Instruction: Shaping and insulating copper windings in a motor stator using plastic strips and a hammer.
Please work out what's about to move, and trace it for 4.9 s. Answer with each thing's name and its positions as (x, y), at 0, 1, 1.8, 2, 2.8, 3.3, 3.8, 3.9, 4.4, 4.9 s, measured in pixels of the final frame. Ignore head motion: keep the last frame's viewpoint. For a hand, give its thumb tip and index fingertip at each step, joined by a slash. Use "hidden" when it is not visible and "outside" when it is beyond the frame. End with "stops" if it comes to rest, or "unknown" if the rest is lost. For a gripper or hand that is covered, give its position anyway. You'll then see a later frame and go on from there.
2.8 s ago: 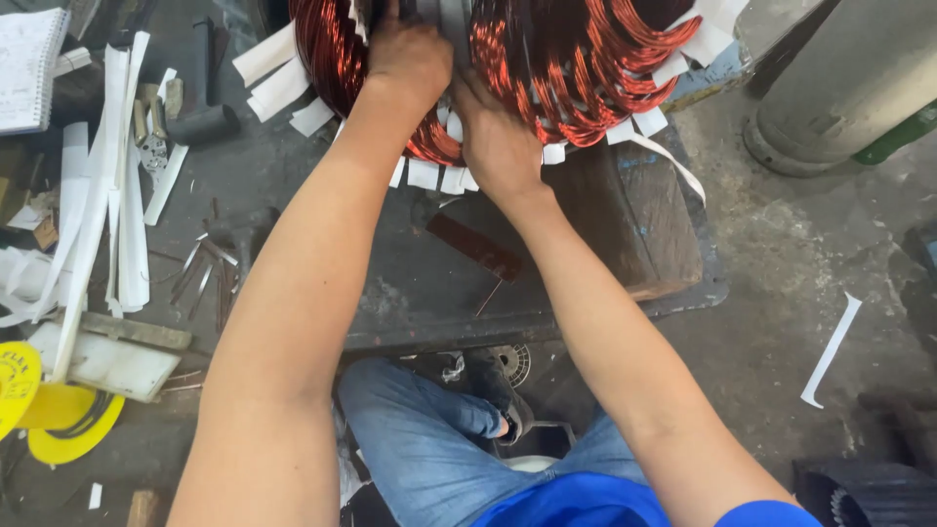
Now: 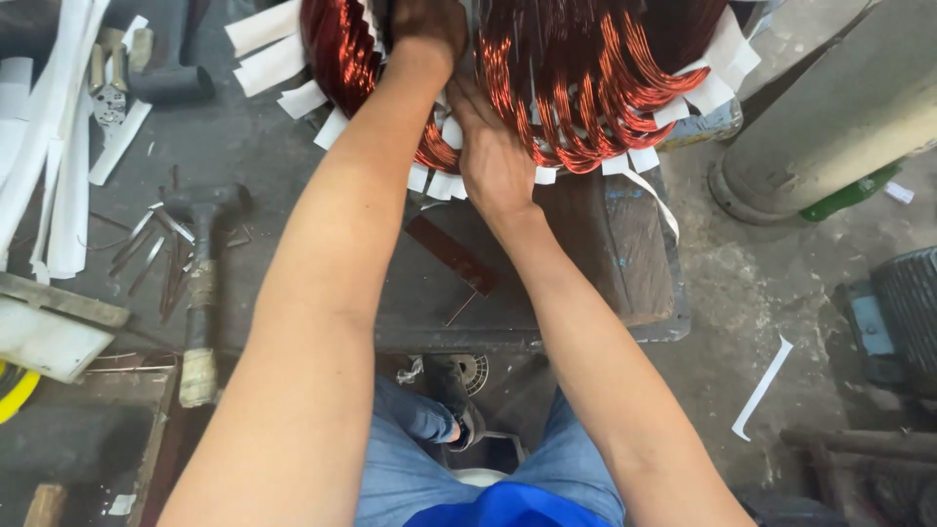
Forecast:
copper wire coil bundle: (438, 154) (438, 154) (438, 154) (438, 154) (438, 154) (481, 147) (494, 148) (486, 147) (474, 152) (467, 165)
left hand: (447, 33)/(432, 28) (463, 256)/(456, 208) (455, 258)/(444, 243) (453, 258)/(443, 248) (439, 147)/(429, 115) (510, 168)/(492, 135) (504, 161)/(506, 141) (483, 152)/(484, 111) (460, 172)/(460, 148) (438, 171)/(439, 144)
right hand: (482, 140)/(448, 84) (469, 317)/(463, 296) (468, 308)/(462, 298) (466, 308)/(461, 300) (466, 313)/(463, 304) (475, 308)/(470, 296) (506, 239)/(509, 194) (504, 236)/(505, 192) (470, 214)/(482, 149) (467, 173)/(472, 168)

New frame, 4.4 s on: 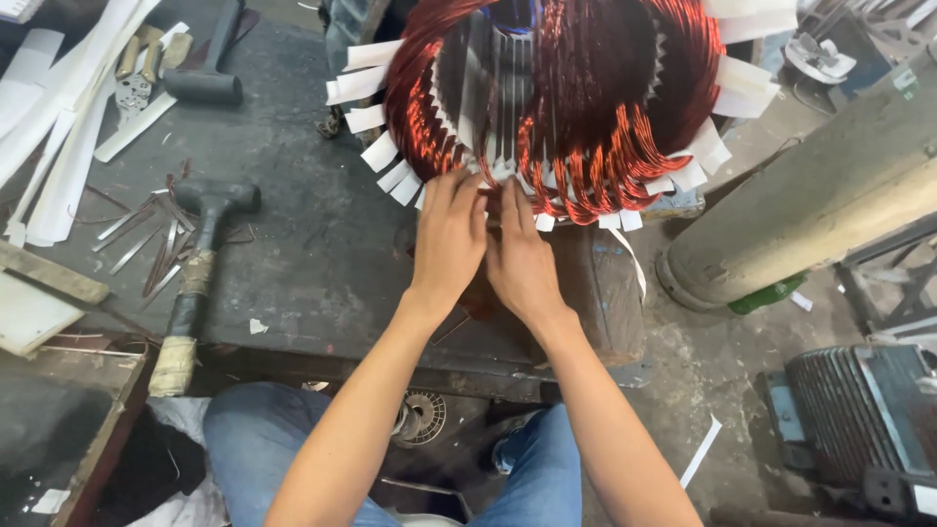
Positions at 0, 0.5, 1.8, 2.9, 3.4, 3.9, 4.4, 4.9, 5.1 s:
copper wire coil bundle: (495, 184) (487, 195) stops
left hand: (483, 198)/(486, 178) (464, 194)/(470, 172) (462, 203)/(481, 183) (480, 204)/(481, 191) (484, 207)/(485, 191) (486, 206)/(486, 192) (484, 208)/(486, 191) (489, 209)/(483, 201) (490, 205)/(482, 199)
right hand: (484, 236)/(504, 183) (486, 201)/(490, 198) (486, 225)/(474, 194) (476, 242)/(471, 198) (479, 234)/(483, 194) stops

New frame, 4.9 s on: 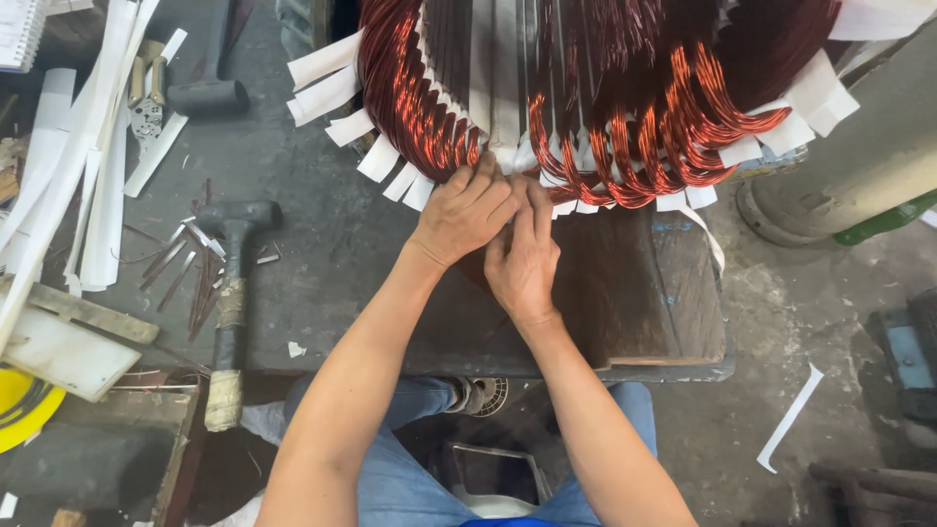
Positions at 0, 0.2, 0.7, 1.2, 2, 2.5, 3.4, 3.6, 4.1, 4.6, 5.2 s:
copper wire coil bundle: (511, 184) (512, 183) (507, 179) (504, 180) (505, 183) (501, 168) (502, 173) (499, 174) (504, 177) (506, 171) (498, 173)
left hand: (517, 196)/(510, 186) (517, 194)/(507, 186) (505, 182)/(504, 176) (503, 186)/(506, 180) (505, 200)/(503, 180) (506, 197)/(492, 170) (487, 201)/(486, 175) (477, 200)/(485, 168) (502, 162)/(483, 159) (499, 163)/(480, 156) (491, 182)/(482, 174)
right hand: (506, 225)/(511, 180) (505, 227)/(510, 183) (516, 198)/(500, 182) (523, 220)/(518, 182) (505, 227)/(516, 170) (502, 175)/(500, 171) (501, 178)/(502, 171) (502, 179)/(501, 175) (511, 201)/(493, 182) (518, 213)/(498, 187) (530, 231)/(501, 145)

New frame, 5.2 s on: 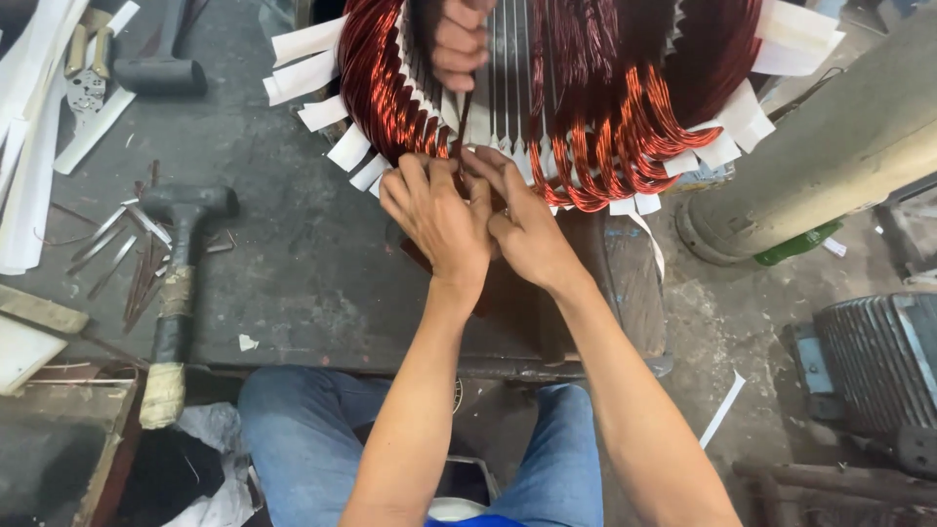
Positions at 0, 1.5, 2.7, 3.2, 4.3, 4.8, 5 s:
left hand: (462, 186)/(454, 177) (467, 204)/(471, 186) (488, 211)/(478, 180) (484, 202)/(475, 184) stops
right hand: (500, 233)/(475, 150) (469, 247)/(481, 171) (488, 209)/(485, 191) (490, 210)/(489, 189) stops

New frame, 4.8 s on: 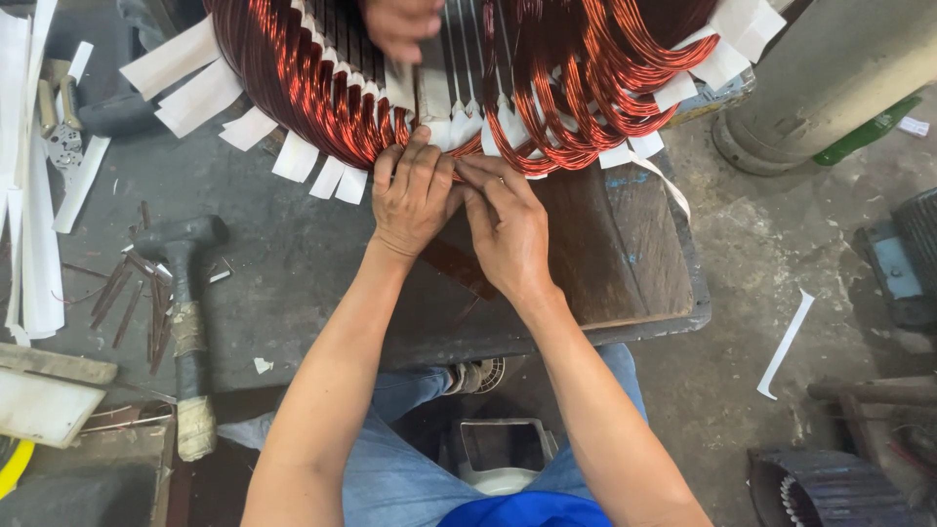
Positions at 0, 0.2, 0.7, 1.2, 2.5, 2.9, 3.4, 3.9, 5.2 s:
pair of long white insulation strips: (419, 73) (419, 73) (419, 73) (419, 73) (419, 73) (419, 73) (402, 23) outside (321, 487)
left hand: (473, 172)/(449, 159) (472, 173)/(448, 158) (472, 171)/(450, 157) (475, 171)/(449, 156) (467, 167)/(451, 151) (448, 157)/(459, 161) (452, 160)/(453, 162) (419, 141)/(433, 134) (460, 172)/(451, 175)
right hand: (469, 190)/(459, 165) (470, 191)/(459, 164) (471, 191)/(460, 165) (467, 193)/(460, 164) (455, 148)/(429, 94) (437, 106)/(454, 51) (424, 76)/(438, 37) (407, 84)/(384, 51) outside

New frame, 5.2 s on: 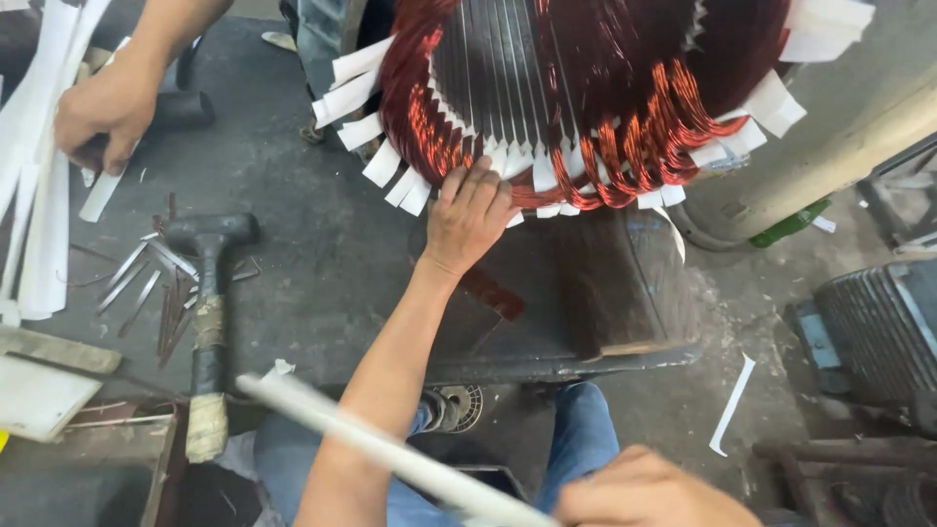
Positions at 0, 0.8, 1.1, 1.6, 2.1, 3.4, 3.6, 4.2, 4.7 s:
pair of long white insulation strips: (410, 461) (337, 252) stops
left hand: (512, 198)/(506, 199) (525, 204)/(505, 182) (519, 199)/(505, 180) (505, 183)/(502, 183) (500, 186)/(493, 184) (508, 193)/(503, 182) stops
right hand: (562, 516)/outside (476, 249)/(469, 230) (521, 213)/(512, 177) (509, 208)/(511, 179) (517, 207)/(515, 179) stops

